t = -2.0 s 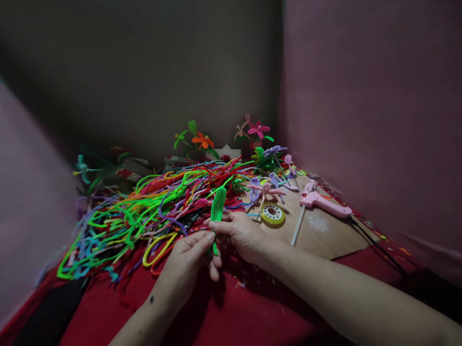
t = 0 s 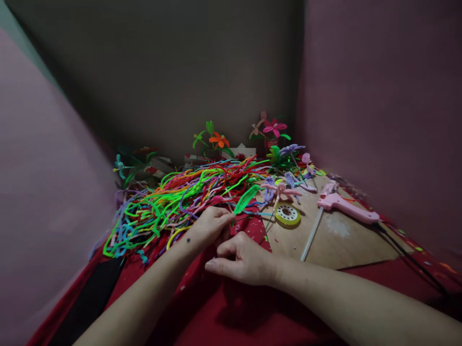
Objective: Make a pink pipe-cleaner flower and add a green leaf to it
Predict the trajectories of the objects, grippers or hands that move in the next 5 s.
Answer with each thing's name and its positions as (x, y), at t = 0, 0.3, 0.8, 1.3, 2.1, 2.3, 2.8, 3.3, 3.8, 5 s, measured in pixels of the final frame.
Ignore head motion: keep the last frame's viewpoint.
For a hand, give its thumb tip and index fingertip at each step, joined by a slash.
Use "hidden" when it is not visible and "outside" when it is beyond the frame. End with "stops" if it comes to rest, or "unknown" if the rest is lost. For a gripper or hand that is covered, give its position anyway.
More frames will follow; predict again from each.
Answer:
dark green pipe cleaners: hidden hidden hidden hidden hidden hidden hidden (200, 229) (229, 243) (219, 243)
left hand: (238, 217)/(231, 231) (249, 210)/(241, 226) (196, 206)/(200, 212) (184, 200)/(190, 200) (191, 196)/(194, 199) (189, 196)/(192, 197) (186, 211)/(187, 212) unknown
right hand: (206, 270)/(236, 271) (206, 269)/(232, 271) (207, 275)/(232, 277) (208, 276)/(233, 277) (208, 276)/(232, 277) (209, 274)/(233, 275) (211, 257)/(232, 264) (202, 210)/(199, 212) (221, 220)/(222, 222) (213, 244)/(216, 246)

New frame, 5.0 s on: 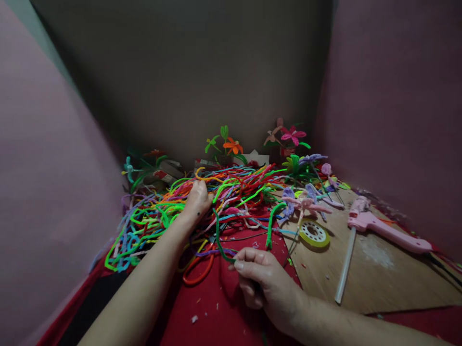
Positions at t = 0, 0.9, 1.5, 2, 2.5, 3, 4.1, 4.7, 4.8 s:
dark green pipe cleaners: (242, 266) (253, 259) (254, 259) (254, 257) (254, 256) (255, 253) (246, 207) (295, 162) (286, 185)
left hand: (211, 192)/(209, 186) (232, 198)/(232, 200) (234, 198)/(233, 200) (234, 203)/(234, 207) (234, 192)/(231, 197) (236, 196)/(235, 199) (222, 195)/(216, 197) (233, 200)/(231, 203) (232, 196)/(233, 198)
right hand: (236, 268)/(238, 270) (244, 254)/(247, 260) (245, 254)/(247, 260) (248, 250)/(248, 257) (248, 253)/(248, 259) (248, 249)/(248, 256) (244, 182)/(242, 184) (291, 140)/(291, 154) (287, 162)/(289, 176)

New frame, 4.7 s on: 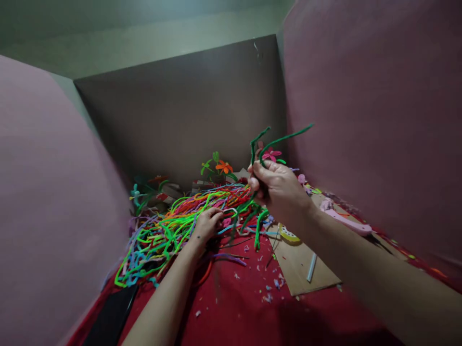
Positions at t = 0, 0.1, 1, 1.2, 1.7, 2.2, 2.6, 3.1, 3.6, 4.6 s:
dark green pipe cleaners: (255, 178) (251, 192) (232, 225) (233, 230) (234, 233) (236, 232) (237, 235) (240, 236) (234, 238) (215, 242)
left hand: (225, 211)/(224, 214) (224, 207)/(225, 209) (224, 229)/(224, 224) (230, 235)/(228, 232) (235, 237)/(226, 234) (241, 237)/(239, 227) (234, 242)/(241, 239) (232, 245)/(239, 231) (239, 241)/(242, 232) (208, 228)/(210, 230)
right hand: (251, 165)/(251, 173) (251, 178)/(252, 186) (241, 237)/(234, 233) (235, 237)/(235, 237) (236, 236)/(242, 239) (237, 232)/(242, 239) (239, 233)/(244, 241) (235, 238)/(235, 241) (237, 243)/(240, 253) (245, 272)/(235, 277)

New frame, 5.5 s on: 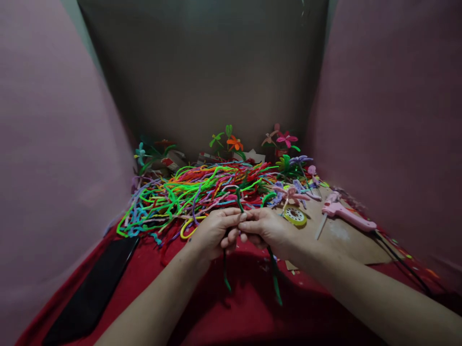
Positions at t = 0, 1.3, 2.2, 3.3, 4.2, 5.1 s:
dark green pipe cleaners: (241, 213) (247, 222) (261, 240) (245, 204) (242, 201) (235, 224)
left hand: (246, 214)/(245, 221) (223, 196)/(216, 202) (226, 200)/(218, 205) (229, 199)/(235, 198) (236, 203)/(238, 207) (229, 196)/(229, 206)
right hand: (236, 227)/(240, 231) (263, 234)/(262, 247) (266, 246)/(266, 262) (245, 207)/(240, 215) (241, 205)/(239, 210) (251, 249)/(245, 259)

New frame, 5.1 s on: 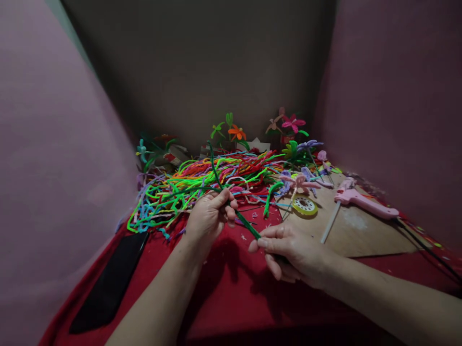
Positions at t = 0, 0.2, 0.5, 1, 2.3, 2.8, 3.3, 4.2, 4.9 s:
dark green pipe cleaners: (240, 217) (244, 218) (252, 219) (247, 215) (252, 205) (253, 206) (254, 215) (254, 226) (279, 241)
left hand: (232, 189)/(233, 198) (240, 193)/(241, 203) (249, 200)/(254, 211) (247, 199)/(249, 203) (248, 205)/(247, 216) (249, 210)/(252, 207) (246, 215)/(256, 214) (247, 222)/(252, 230) (278, 239)/(266, 251)
right hand: (257, 242)/(252, 253) (265, 248)/(257, 256) (255, 225)/(248, 236) (249, 219)/(248, 220) (258, 209)/(264, 212) (258, 209)/(264, 211) (259, 216)/(265, 216) (259, 227)/(269, 227) (295, 244)/(295, 256)

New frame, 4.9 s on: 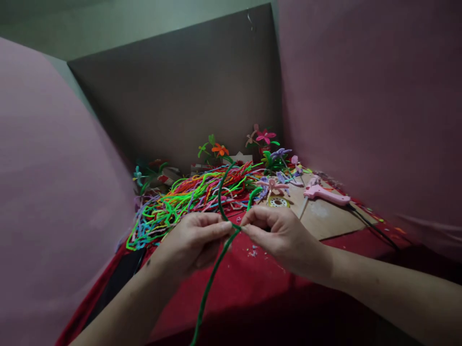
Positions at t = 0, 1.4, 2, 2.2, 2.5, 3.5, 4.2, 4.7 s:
dark green pipe cleaners: (235, 229) (226, 217) (217, 218) (214, 214) (214, 225) (231, 227) (229, 231) (236, 233)
left hand: (235, 227)/(228, 239) (226, 215)/(217, 226) (210, 212)/(202, 220) (206, 208)/(198, 216) (210, 218)/(199, 226) (219, 213)/(219, 219) (213, 209)/(214, 212) (220, 206)/(221, 211)
right hand: (245, 228)/(246, 237) (234, 224)/(234, 231) (241, 236)/(246, 245) (239, 234)/(247, 245) (236, 246)/(230, 243) (219, 221)/(226, 235) (214, 223)/(216, 230) (221, 225)/(221, 231)

